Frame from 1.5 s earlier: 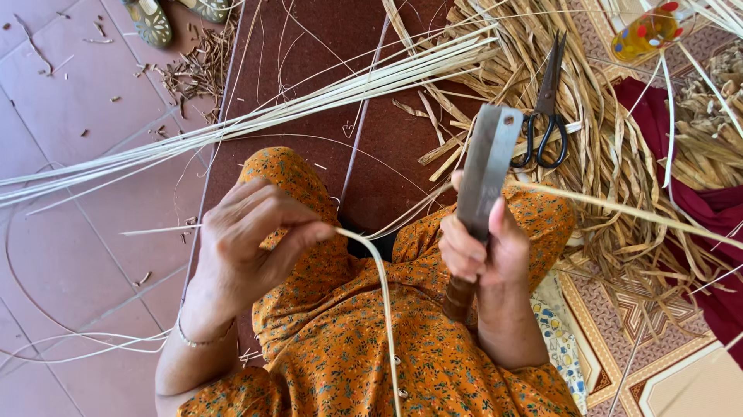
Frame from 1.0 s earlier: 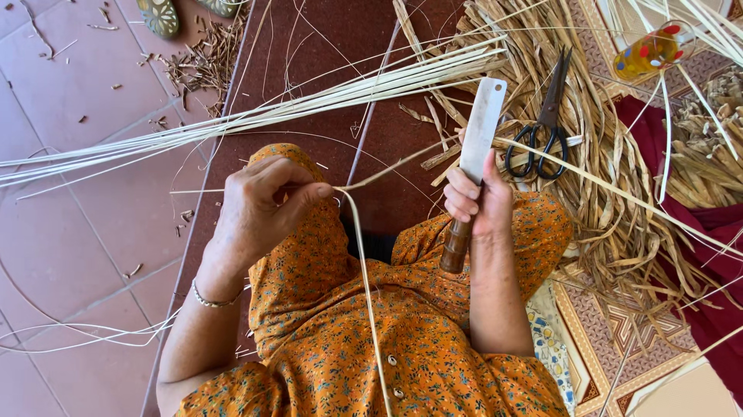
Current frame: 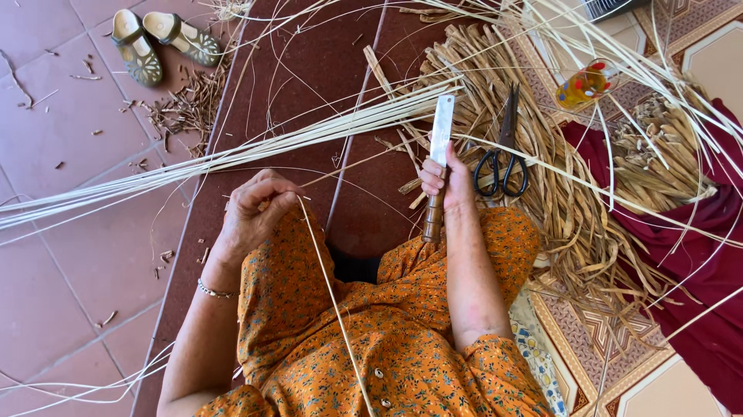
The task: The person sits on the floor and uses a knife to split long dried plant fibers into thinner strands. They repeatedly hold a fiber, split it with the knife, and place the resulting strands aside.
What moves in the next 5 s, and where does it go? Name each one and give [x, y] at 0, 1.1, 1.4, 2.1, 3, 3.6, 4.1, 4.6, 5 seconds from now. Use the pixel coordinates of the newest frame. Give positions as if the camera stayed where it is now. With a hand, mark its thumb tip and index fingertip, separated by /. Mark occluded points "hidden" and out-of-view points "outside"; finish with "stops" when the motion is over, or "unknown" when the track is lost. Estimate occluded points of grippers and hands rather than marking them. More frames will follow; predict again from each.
cleaver knife with wooden handle: [439, 156] [313, 194] [356, 199] [357, 200] [371, 203] [372, 221] [370, 229] [379, 255] [437, 190]
long pale plant fiber: [298, 193] [235, 188] [202, 253] [383, 348] [397, 343] [320, 233] [260, 146] [376, 189] [303, 154]
left hand: [297, 196]/[299, 192] [227, 174]/[234, 176] [121, 143]/[118, 136] [454, 404]/[484, 342] [483, 343]/[511, 356] [235, 144]/[262, 143] [211, 128]/[204, 122] [439, 207]/[445, 215] [289, 140]/[280, 141]
right hand: [453, 143]/[428, 139] [331, 193]/[303, 179] [365, 192]/[336, 187] [361, 193]/[349, 189] [376, 184]/[364, 177] [375, 188]/[362, 181] [371, 190]/[359, 187] [373, 188]/[364, 182] [451, 178]/[426, 165]

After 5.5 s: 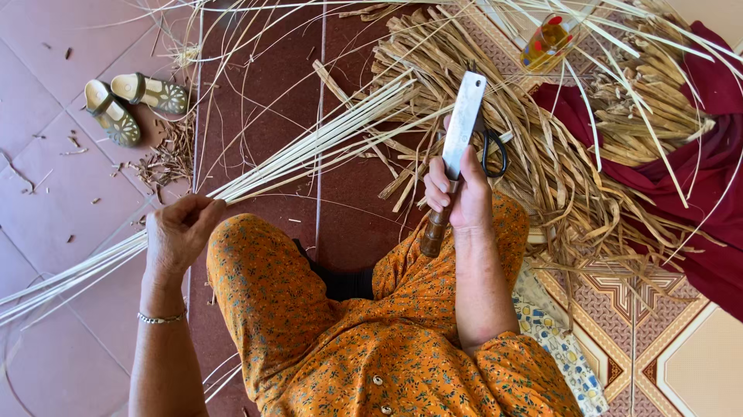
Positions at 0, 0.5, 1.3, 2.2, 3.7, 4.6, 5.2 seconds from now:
cleaver knife with wooden handle: [455, 151] [404, 188] [384, 190] [359, 208] [414, 192] [391, 223] [393, 230]
long pale plant fiber: [238, 199] [280, 206] [327, 191] [325, 223] [316, 187] [336, 212] [343, 217]
left hand: [220, 204]/[217, 205] [267, 207]/[269, 215] [322, 176]/[330, 184] [278, 138]/[292, 147] [245, 206]/[238, 183] [355, 215]/[347, 212] [355, 219]/[353, 214]
right hand: [476, 149]/[442, 122] [419, 195]/[384, 150] [401, 192]/[364, 170] [374, 200]/[334, 200] [426, 195]/[393, 177] [409, 228]/[369, 201] [410, 235]/[369, 211]

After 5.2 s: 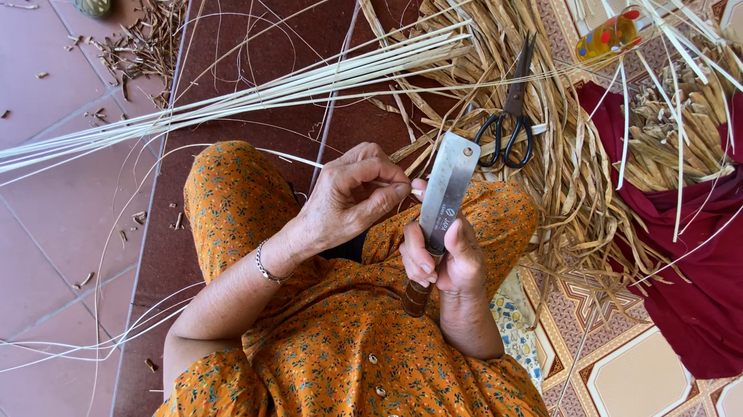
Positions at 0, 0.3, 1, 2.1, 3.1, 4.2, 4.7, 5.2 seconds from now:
cleaver knife with wooden handle: [441, 212] [440, 212] [436, 213] [427, 201] [435, 213] [430, 207] [446, 213] [444, 203]
long pale plant fiber: [389, 184] [389, 184] [388, 187] [389, 184] [388, 187] [394, 189] [402, 195] [395, 189]

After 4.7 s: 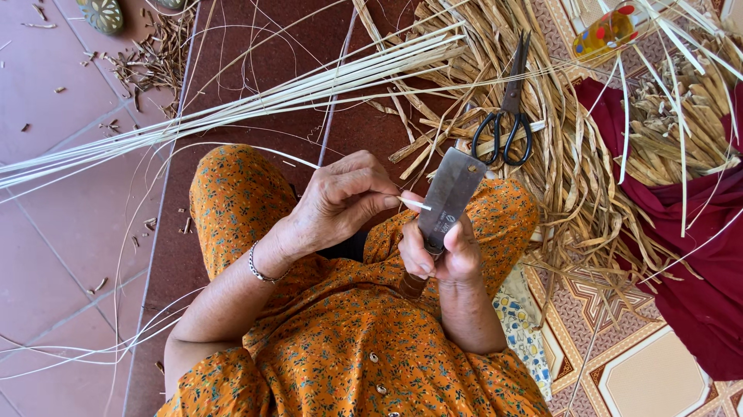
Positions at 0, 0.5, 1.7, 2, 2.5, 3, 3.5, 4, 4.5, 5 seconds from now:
cleaver knife with wooden handle: [441, 215] [439, 205] [427, 389] [477, 333] [555, 245] [430, 276] [459, 225] [457, 149] [473, 112] [499, 96]
long pale plant fiber: [397, 198] [391, 193] [297, 265] [293, 292] [365, 274] [383, 257] [359, 214] [355, 177] [326, 135] [312, 109]
left hand: [399, 206]/[392, 197] [396, 203]/[393, 191] [358, 401]/[373, 374] outside/[345, 406] [354, 272]/[327, 264] [375, 263]/[345, 259] [349, 222]/[331, 212] [350, 180]/[324, 177] [322, 140]/[287, 142] [305, 113]/[280, 115]
right hand: [458, 226]/[406, 196] [461, 220]/[414, 188] [453, 392]/[408, 388] outside [564, 276]/[518, 259] [456, 295]/[406, 241] [478, 246]/[424, 223] [483, 151]/[436, 136] [497, 103]/[460, 96] [520, 83]/[492, 79]

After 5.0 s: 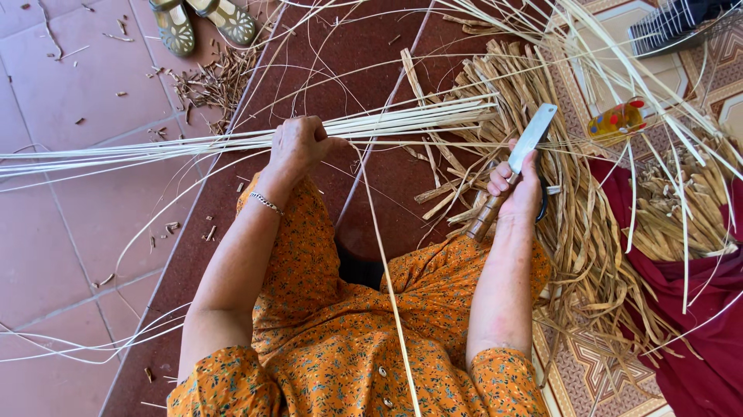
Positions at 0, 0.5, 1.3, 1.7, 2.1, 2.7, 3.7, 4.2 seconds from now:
cleaver knife with wooden handle: [519, 159] [451, 174] [433, 278] [416, 381] [535, 244] [535, 191] [415, 193] [432, 170]
long pale plant fiber: [351, 142] [405, 155] [300, 233] [293, 219] [385, 228] [391, 192] [404, 180] [384, 165]
left hand: [345, 145]/[322, 143] [395, 159]/[386, 158] [354, 369]/[333, 345] [348, 315]/[327, 300] [374, 223]/[359, 218] [386, 194]/[351, 186] [398, 180]/[372, 179] [365, 163]/[361, 161]
right hand: [539, 150]/[513, 143] [469, 176]/[426, 158] [446, 399]/[405, 372] [464, 393]/[411, 358] [554, 261]/[506, 227] [559, 201]/[521, 175] [434, 186]/[398, 188] [448, 172]/[412, 167]

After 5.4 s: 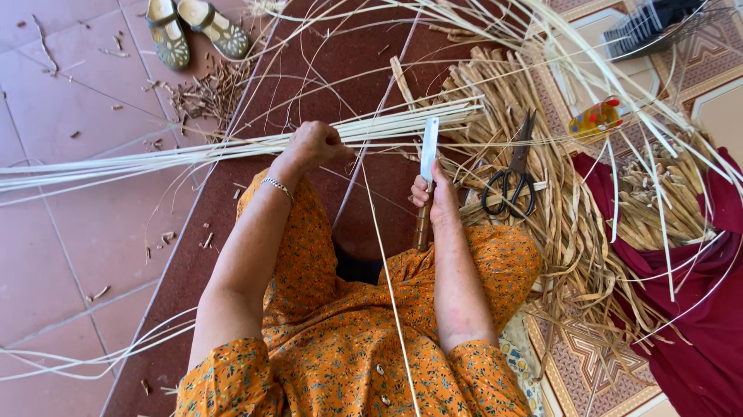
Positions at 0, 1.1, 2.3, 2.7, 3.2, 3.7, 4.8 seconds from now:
cleaver knife with wooden handle: [427, 171] [422, 201] [525, 241] [501, 186] [504, 176] [396, 200] [419, 167]
long pale plant fiber: [358, 151] [411, 187] [364, 232] [354, 206] [351, 185] [374, 188] [360, 161]
left hand: [349, 153]/[337, 152] [405, 188]/[396, 184] [349, 229]/[330, 226] [352, 206]/[327, 198] [343, 187]/[306, 189] [364, 191]/[333, 196] [357, 160]/[340, 158]
right hand: [439, 158]/[420, 154] [441, 205]/[403, 189] [543, 264]/[492, 227] [522, 191]/[484, 171] [519, 177]/[485, 152] [416, 198]/[371, 183] [434, 154]/[406, 151]

